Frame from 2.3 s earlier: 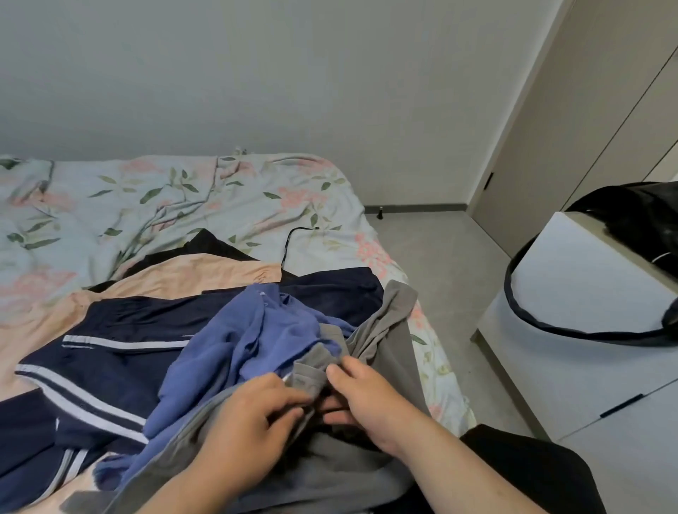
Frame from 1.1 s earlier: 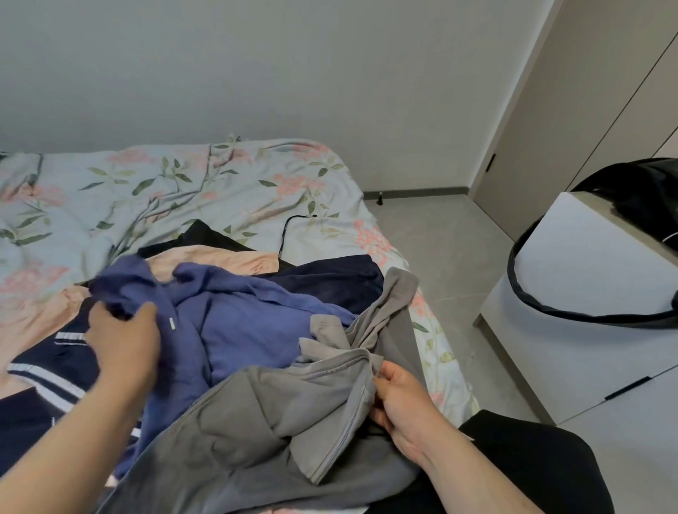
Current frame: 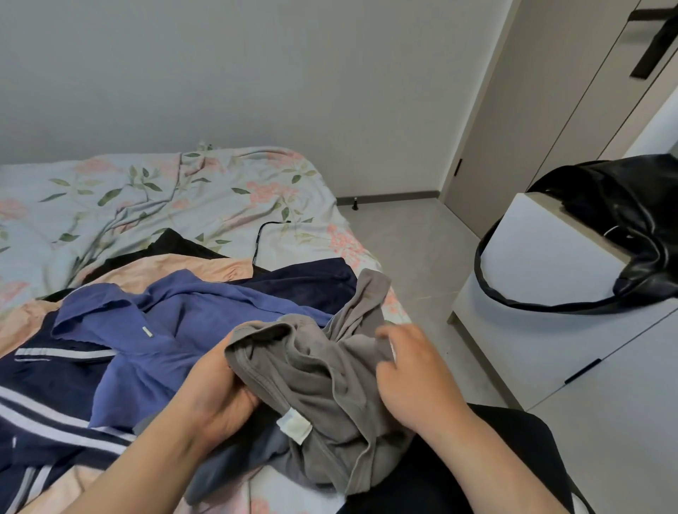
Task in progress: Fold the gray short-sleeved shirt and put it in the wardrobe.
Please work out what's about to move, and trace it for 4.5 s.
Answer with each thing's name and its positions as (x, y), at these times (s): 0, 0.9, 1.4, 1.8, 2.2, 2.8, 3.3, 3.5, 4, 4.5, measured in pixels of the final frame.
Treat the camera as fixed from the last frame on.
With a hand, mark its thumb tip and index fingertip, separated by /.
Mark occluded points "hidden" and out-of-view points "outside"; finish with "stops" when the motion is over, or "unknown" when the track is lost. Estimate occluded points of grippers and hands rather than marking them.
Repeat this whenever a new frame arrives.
gray printed short-sleeved shirt: (318, 397) (360, 341) (388, 227) (336, 169) outside outside hidden hidden (240, 230) (281, 313)
left hand: (264, 333)/(284, 324) (333, 401)/(340, 409) (430, 317)/(408, 317) outside unknown
right hand: (384, 357)/(366, 338) (373, 213)/(395, 232) outside unknown

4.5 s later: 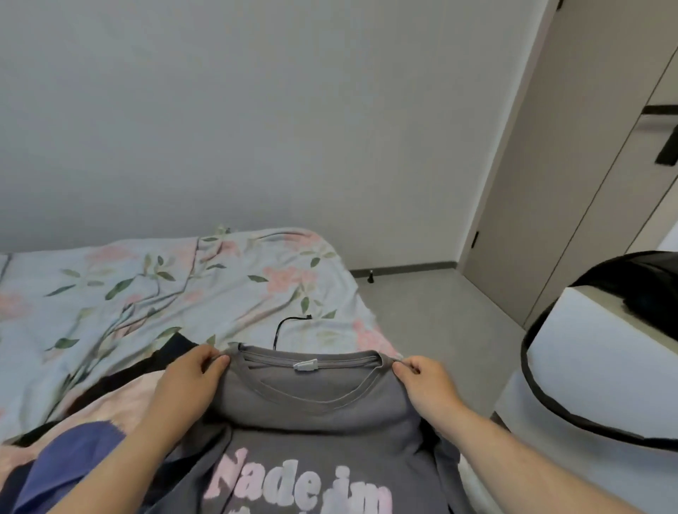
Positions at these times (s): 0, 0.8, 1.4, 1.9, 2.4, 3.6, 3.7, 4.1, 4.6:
gray printed short-sleeved shirt: (307, 466) (296, 437) (298, 417) (302, 419) (298, 413) (308, 409) (309, 409) (304, 410) (320, 429)
left hand: (224, 355)/(223, 367) (244, 340)/(235, 348) (249, 315)/(241, 319) (266, 316)/(264, 301) (378, 379)/(369, 352) (381, 377)/(366, 351) (374, 370)/(366, 351) (366, 359)/(367, 362) (350, 344)/(353, 346)
right hand: (395, 365)/(401, 384) (360, 339)/(363, 342) (349, 337)/(357, 320) (354, 376)/(358, 353) (409, 387)/(410, 400) (419, 344)/(418, 332) (394, 346)/(385, 336) (405, 388)/(405, 382) (394, 428)/(384, 423)

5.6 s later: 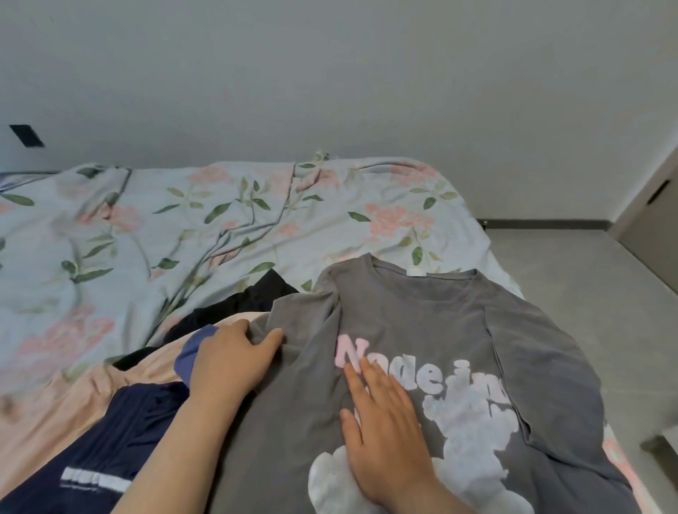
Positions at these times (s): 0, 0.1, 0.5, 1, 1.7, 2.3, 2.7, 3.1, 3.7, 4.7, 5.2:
gray printed short-sleeved shirt: (424, 435) (427, 434) (420, 423) (422, 426) (429, 401) (417, 401) (419, 400) (426, 429) outside outside outside
left hand: (277, 326)/(256, 345) (283, 328)/(263, 345) (190, 330)/(184, 339) (208, 288)/(206, 266) (358, 313)/(340, 319) (326, 258)/(323, 266) (340, 294)/(334, 283) (331, 377)/(313, 331) (306, 486)/(287, 441) outside outside
right hand: (345, 409)/(346, 355) (344, 409)/(345, 356) (345, 406)/(345, 355) (347, 409)/(345, 356) (347, 445)/(343, 402) (346, 440)/(350, 386) (342, 435)/(351, 376) (357, 394)/(350, 362) outside outside outside

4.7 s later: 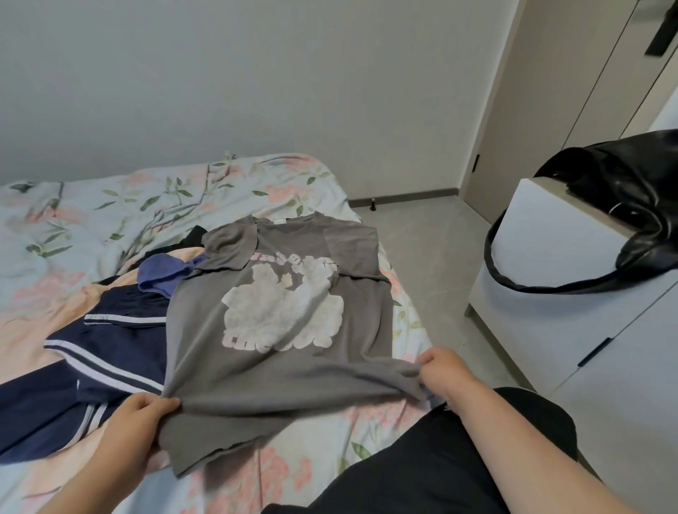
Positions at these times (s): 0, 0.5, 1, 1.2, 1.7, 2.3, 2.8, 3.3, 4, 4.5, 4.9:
gray printed short-sleeved shirt: (284, 329) (282, 328) (278, 339) (274, 344) (275, 340) (270, 335) (267, 349) (279, 361) (278, 301) (287, 298) (273, 306)
left hand: (176, 399)/(168, 414) (145, 439)/(162, 428) (119, 439)/(131, 421) (104, 423)/(105, 394) (116, 441)/(137, 415) (80, 348)/(95, 352) (83, 359)/(94, 363) (82, 307)/(94, 307) (175, 219)/(174, 228) (215, 261)/(205, 253) (174, 340)/(179, 317)
right hand: (430, 376)/(419, 373) (402, 361)/(405, 372) (409, 398)/(401, 384) (433, 406)/(414, 371) (415, 416)/(391, 416) (445, 342)/(438, 337) (483, 358)/(489, 363) (477, 330)/(473, 328) (400, 238)/(400, 238) (360, 285)/(360, 273) (397, 362)/(381, 341)

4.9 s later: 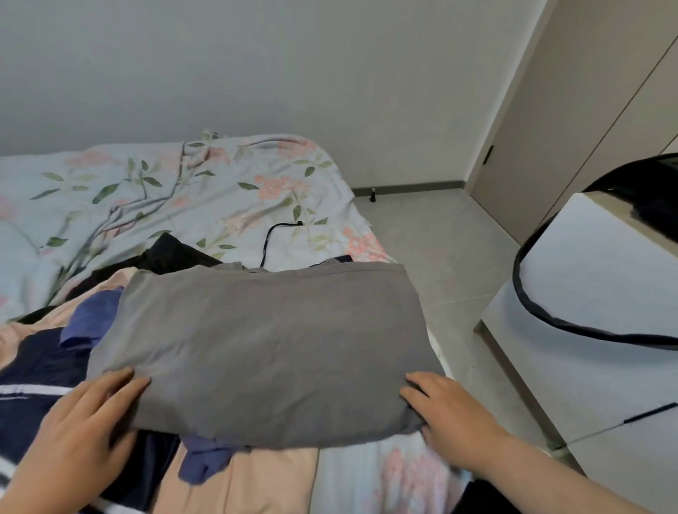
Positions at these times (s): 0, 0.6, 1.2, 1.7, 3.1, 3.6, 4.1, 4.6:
gray printed short-sleeved shirt: (265, 355) (266, 316) (260, 310) (296, 390) (265, 392) (266, 379) (257, 383) (235, 387)
left hand: (125, 421)/(134, 378) (39, 317)/(64, 297) outside (91, 268)/(97, 282) (376, 411)/(366, 385) (450, 381)/(424, 354) (408, 354)/(404, 347) (220, 316)/(217, 321)
right hand: (429, 443)/(408, 410) (493, 329)/(472, 319) outside/(642, 149) (518, 289)/(510, 296) (444, 417)/(451, 420) (457, 429)/(471, 431) (421, 431)/(407, 415) (190, 420)/(184, 395)

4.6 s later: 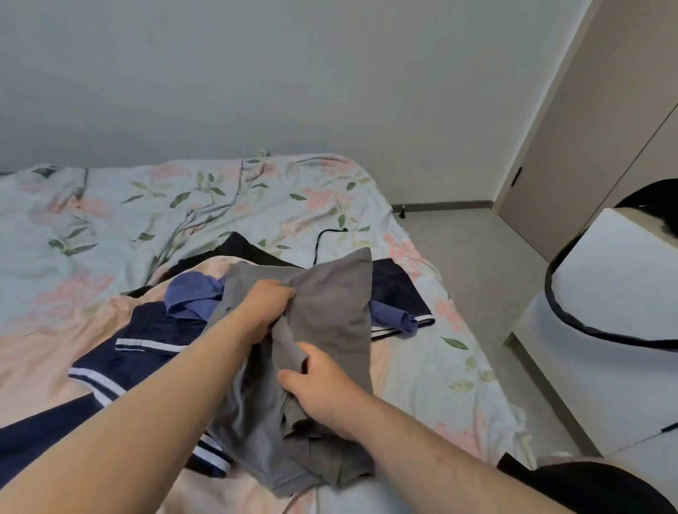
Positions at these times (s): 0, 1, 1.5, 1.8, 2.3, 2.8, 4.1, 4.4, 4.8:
gray printed short-sleeved shirt: (302, 355) (288, 374) (315, 444) (319, 447) (323, 412) (309, 365) (327, 396) (356, 418) (514, 431)
left hand: (290, 296)/(290, 299) (239, 405)/(251, 398) outside outside (260, 495)/(269, 440) (247, 351)/(248, 357) (277, 430)/(261, 440) (289, 407)/(308, 395) (427, 397)/(423, 366)
right hand: (278, 368)/(271, 351) (355, 418)/(341, 413) (420, 513)/(402, 505) (414, 493)/(402, 467) (407, 440)/(391, 419) (367, 313)/(363, 332) (387, 414)/(372, 409) (419, 437)/(401, 433) (617, 460)/(608, 424)

